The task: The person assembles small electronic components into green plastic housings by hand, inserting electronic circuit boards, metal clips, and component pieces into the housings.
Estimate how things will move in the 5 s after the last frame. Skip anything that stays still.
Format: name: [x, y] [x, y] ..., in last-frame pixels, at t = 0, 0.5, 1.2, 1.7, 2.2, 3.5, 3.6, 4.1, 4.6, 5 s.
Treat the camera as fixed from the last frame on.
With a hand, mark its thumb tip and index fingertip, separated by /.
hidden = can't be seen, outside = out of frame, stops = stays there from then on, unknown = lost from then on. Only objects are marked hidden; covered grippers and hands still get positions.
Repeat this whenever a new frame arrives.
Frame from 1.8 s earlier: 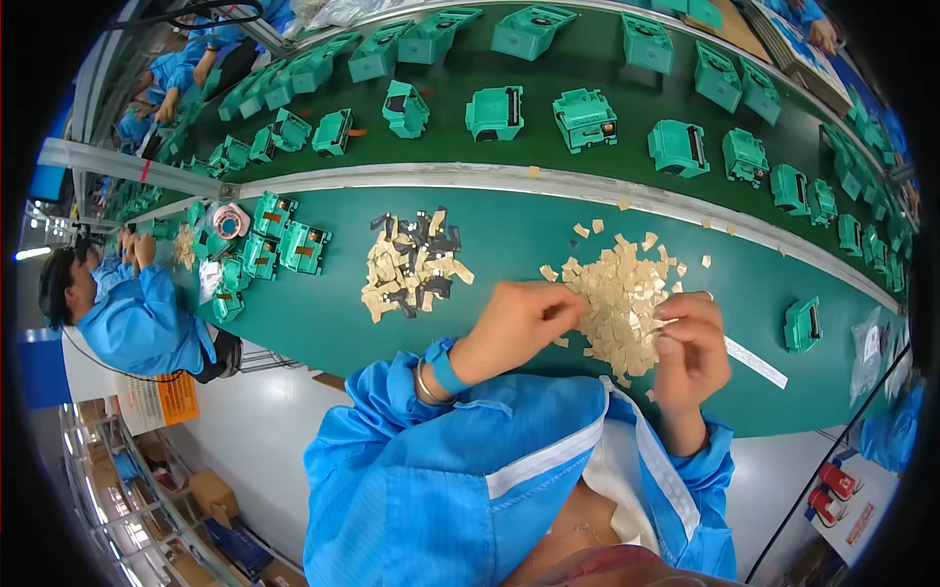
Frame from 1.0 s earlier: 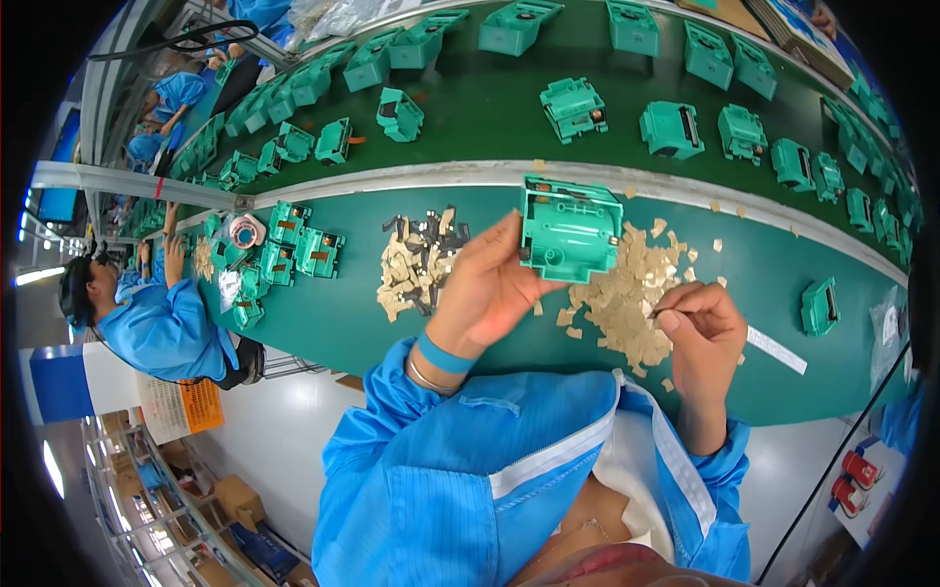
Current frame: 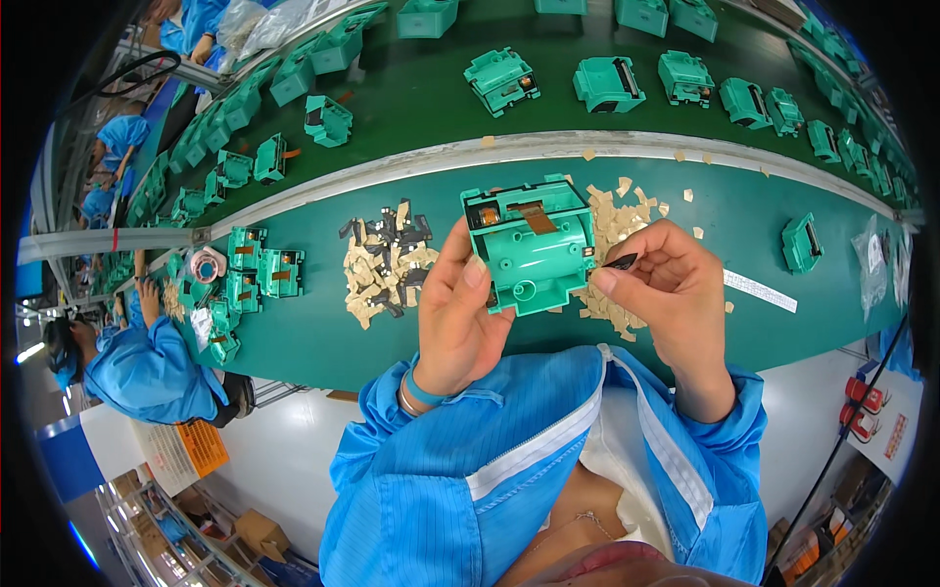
green plastic housing: [530, 245] [535, 244] [530, 246] [545, 248] [544, 247] [408, 96] stops
small black flexible circuit: [620, 263] [620, 259] [573, 290] [567, 291] [569, 289] hidden hidden hidden hidden hidden
small black flexible circuit: hidden hidden hidden hidden hidden hidden hidden [444, 217] [485, 231] [522, 250]
left hand: [475, 264]/[491, 202] [489, 272]/[492, 205] [438, 247]/[498, 202] [451, 230]/[521, 205] [453, 230]/[514, 198] [444, 220]/[438, 208] [450, 218]/[445, 209] [451, 220]/[443, 210] [476, 230]/[473, 222] [514, 256]/[510, 250]
right hand: [603, 275]/[621, 258] [599, 275]/[620, 258] [589, 280]/[603, 268] [581, 276]/[599, 267] [583, 276]/[602, 257] [640, 264]/[637, 253] [636, 269]/[633, 258] [589, 273]/[579, 261] [562, 257]/[553, 248] [555, 240]/[538, 239]

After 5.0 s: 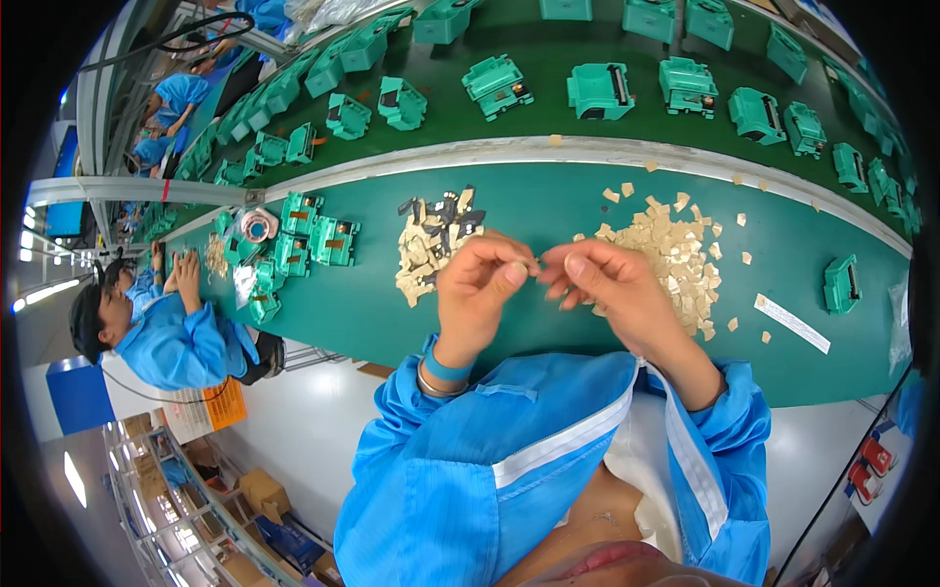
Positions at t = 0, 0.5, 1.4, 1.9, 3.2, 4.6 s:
green plastic housing: [599, 91] [599, 91] [599, 91] [599, 91] [599, 91] [598, 232]
small black flexible circuit: [535, 267] [594, 279] [635, 295] [638, 282] [683, 272] [684, 270]
left hand: [523, 273]/[521, 266] [570, 294]/[574, 278] [617, 300]/[614, 296] [616, 292]/[622, 284] [612, 268]/[614, 265] [502, 218]/[612, 203]
right hand: [569, 260]/[555, 257] [598, 286]/[594, 281] [634, 308]/[633, 302] [644, 307]/[644, 285] [673, 285]/[685, 276] [667, 280]/[684, 257]

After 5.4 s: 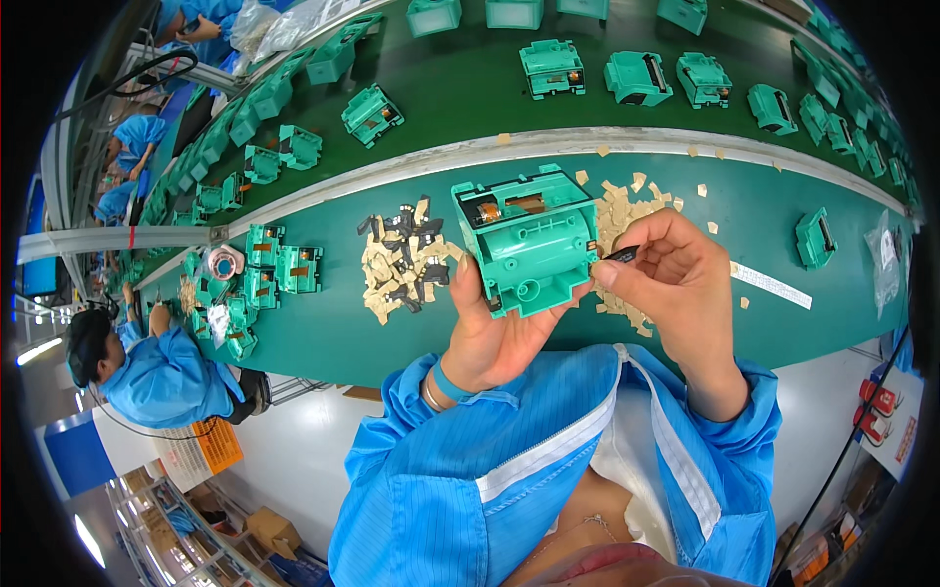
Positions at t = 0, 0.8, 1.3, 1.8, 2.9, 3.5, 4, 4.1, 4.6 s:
green plastic housing: [527, 241] [519, 237] [546, 239] [551, 236] [555, 231] [427, 104] stops
small black flexible circuit: [621, 255] [574, 269] [567, 283] [568, 280] [549, 285] hidden hidden hidden hidden
small black flexible circuit: [462, 267] [462, 267] [462, 267] [462, 267] [462, 267] [462, 267] [462, 267] [515, 254] [582, 260]
left hand: [437, 254]/[542, 211] [448, 245]/[523, 194] [505, 251]/[546, 242] [522, 252]/[552, 243] [529, 249]/[555, 237] [414, 89]/[427, 116] [506, 257]/[505, 237] [506, 262]/[503, 248] [556, 289]/[565, 275]
right hand: [603, 268]/[618, 242] [614, 293]/[644, 214] [588, 274]/[599, 263] [588, 272]/[603, 264] [588, 262]/[620, 188] [649, 239]/[655, 209] [643, 260]/[642, 246] [620, 277]/[618, 267] [586, 293]/[582, 263]

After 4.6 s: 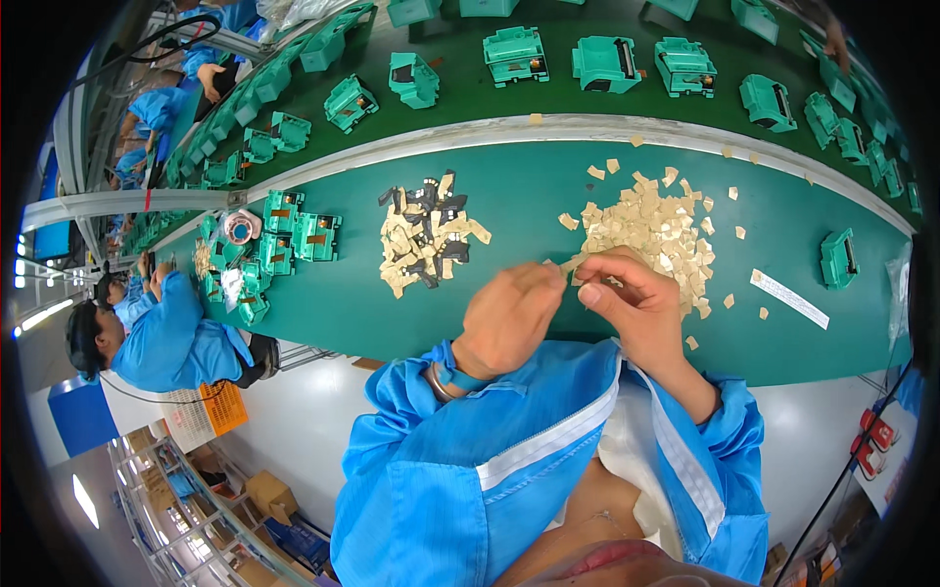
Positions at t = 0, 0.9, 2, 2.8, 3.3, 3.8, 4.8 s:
small black flexible circuit: [571, 266] [521, 261] [589, 238] [615, 269] [620, 267] [623, 270] [635, 258]
left hand: [552, 283]/[561, 272] [525, 270]/[521, 243] [582, 256]/[566, 221] [586, 280]/[599, 263] [594, 272]/[604, 258] [611, 277]/[617, 267] [619, 271]/[621, 257]
right hand: [582, 292]/[580, 259] [658, 264]/[648, 263] [590, 259]/[592, 242] [618, 274]/[625, 247] [627, 272]/[631, 254] [628, 278]/[634, 262] [637, 276]/[638, 263]

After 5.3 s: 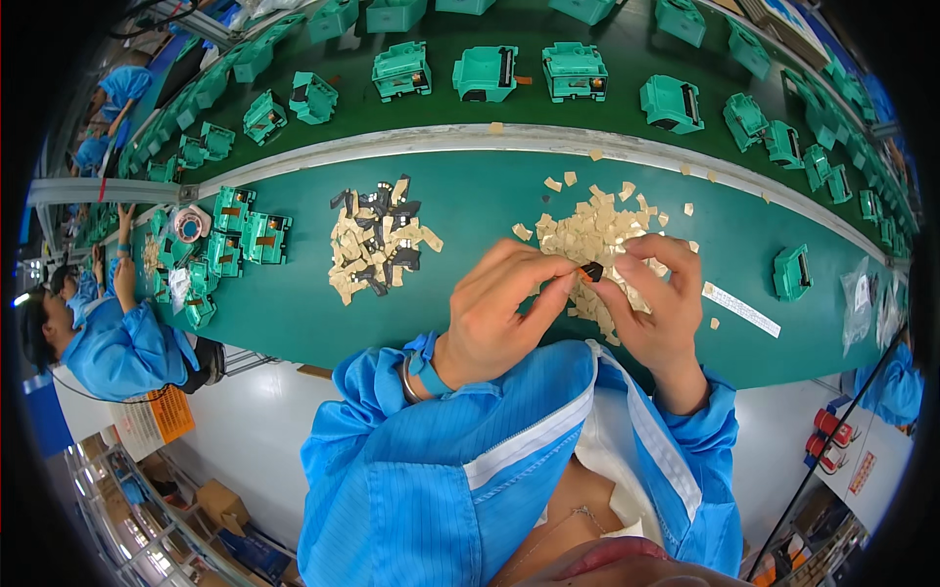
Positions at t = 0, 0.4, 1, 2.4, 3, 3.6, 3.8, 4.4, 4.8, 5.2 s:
green plastic housing: [574, 72] [574, 72] [574, 72] [520, 216] [521, 247] [515, 249] [515, 247] [529, 252] [534, 246] [506, 228]
small black flexible circuit: [592, 271] [571, 272] [570, 268] [509, 99] [610, 305] [596, 299] [601, 299] [608, 299] [605, 289] [563, 291]
left hand: [564, 278]/[566, 264] [558, 274]/[569, 270] [556, 270]/[561, 269] [504, 228]/[513, 185] [549, 322]/[461, 205] [548, 329]/[440, 214] [550, 329]/[443, 212] [566, 332]/[449, 215] [561, 327]/[453, 211] [528, 297]/[511, 218]
right hand: [597, 287]/[616, 263] [593, 296]/[589, 272] [599, 293]/[594, 270] [576, 264]/[535, 94] [597, 315]/[612, 297] [573, 308]/[594, 296] [576, 308]/[598, 299] [582, 306]/[603, 298] [581, 304]/[601, 287] [644, 316]/[662, 245]

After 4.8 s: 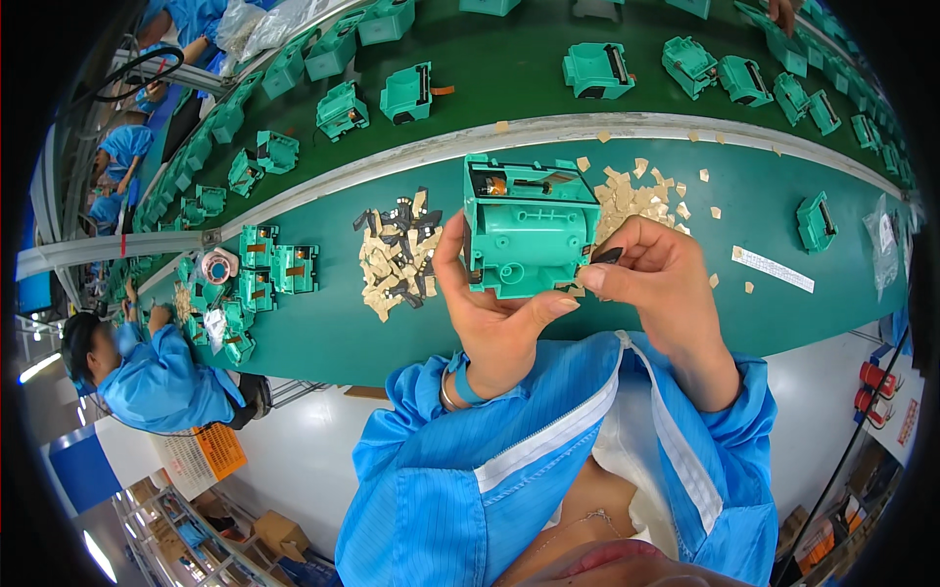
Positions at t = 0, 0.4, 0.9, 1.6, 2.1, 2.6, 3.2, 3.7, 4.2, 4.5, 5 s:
green plastic housing: [530, 227] [502, 218] [554, 201] [573, 200] [581, 201] [580, 198] [472, 75] [506, 70] stops
small black flexible circuit: [605, 257] [567, 263] [590, 247] [596, 241] [603, 240] [589, 241] hidden hidden hidden hidden hidden
small black flexible circuit: hidden hidden hidden hidden hidden hidden hidden [510, 229] [502, 226] [489, 204] [573, 242]
left hand: [572, 296]/[462, 214] [536, 273]/[512, 211] [536, 260]/[542, 218] [548, 257]/[568, 221] [559, 256]/[573, 221] [560, 258]/[573, 219] [499, 95]/[425, 73] [470, 184]/[455, 156] [492, 234]/[492, 223] [479, 233]/[479, 205] [548, 260]/[565, 231]
right hand: [585, 274]/[601, 256] [639, 271]/[647, 208] [603, 252]/[615, 243] [612, 243]/[629, 239] [618, 239]/[636, 239] [631, 224]/[654, 212] [675, 192]/[658, 186] [692, 226]/[682, 223] [641, 247]/[633, 244] [591, 243]/[583, 230] [580, 233]/[571, 228]

